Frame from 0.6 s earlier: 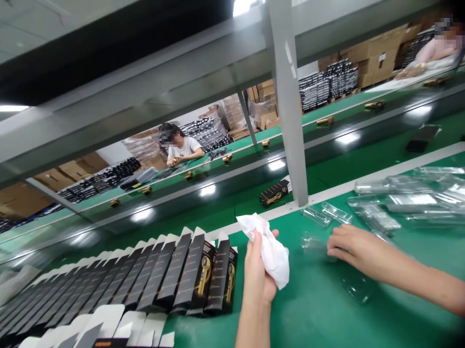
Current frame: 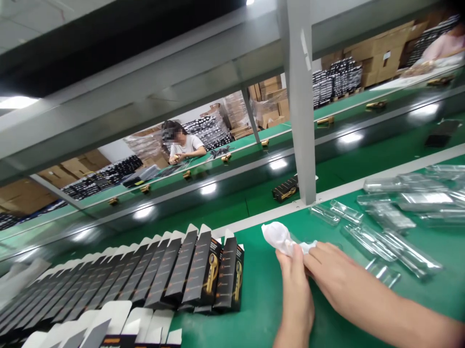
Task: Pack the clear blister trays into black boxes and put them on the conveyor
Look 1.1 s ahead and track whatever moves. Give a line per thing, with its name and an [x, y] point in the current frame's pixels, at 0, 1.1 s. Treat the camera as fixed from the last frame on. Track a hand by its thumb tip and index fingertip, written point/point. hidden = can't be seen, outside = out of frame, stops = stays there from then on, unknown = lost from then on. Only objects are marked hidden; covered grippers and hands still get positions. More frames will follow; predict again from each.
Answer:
white wrapped handheld fan: [285, 242] [341, 246]
clear blister tray: [307, 249] [349, 243]
left hand: [290, 244]/[285, 235] [273, 279]/[260, 259]
right hand: [315, 270]/[303, 274] [352, 243]/[336, 237]

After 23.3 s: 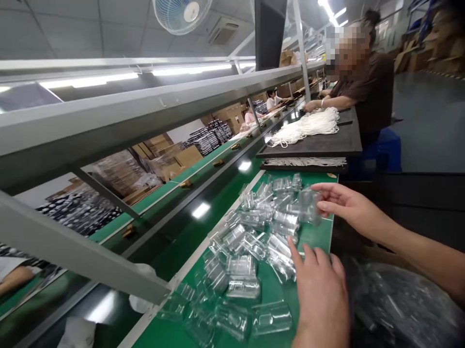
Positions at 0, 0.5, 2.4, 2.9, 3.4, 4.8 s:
clear blister tray: [307, 205] [239, 221] hidden hidden hidden hidden
white wrapped handheld fan: [77, 333] [77, 333] outside outside outside outside
white wrapped handheld fan: [142, 288] [142, 288] [172, 260] [159, 317] outside outside
left hand: [340, 269]/[331, 257] [293, 273]/[282, 248] [98, 340]/[88, 347] unknown
right hand: [308, 203]/[301, 190] [257, 223]/[243, 224] [172, 269]/[176, 261] unknown

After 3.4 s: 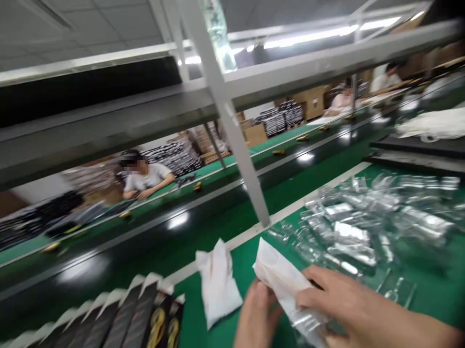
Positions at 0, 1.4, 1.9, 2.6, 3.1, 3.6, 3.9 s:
white wrapped handheld fan: [289, 288] outside [288, 336] [308, 302] [321, 342] [263, 242] [215, 218]
clear blister tray: hidden [279, 347] [290, 321] [304, 289] [310, 322] hidden hidden
black product box: hidden hidden [130, 331] [254, 335] outside [224, 256] [196, 229]
left hand: [252, 280]/[267, 279] [263, 328]/[261, 296] [160, 334]/[136, 328] outside/[237, 325] outside/[270, 339] [219, 270]/[214, 250] [196, 235]/[191, 229]
right hand: [330, 332]/[299, 319] outside/[269, 305] unknown

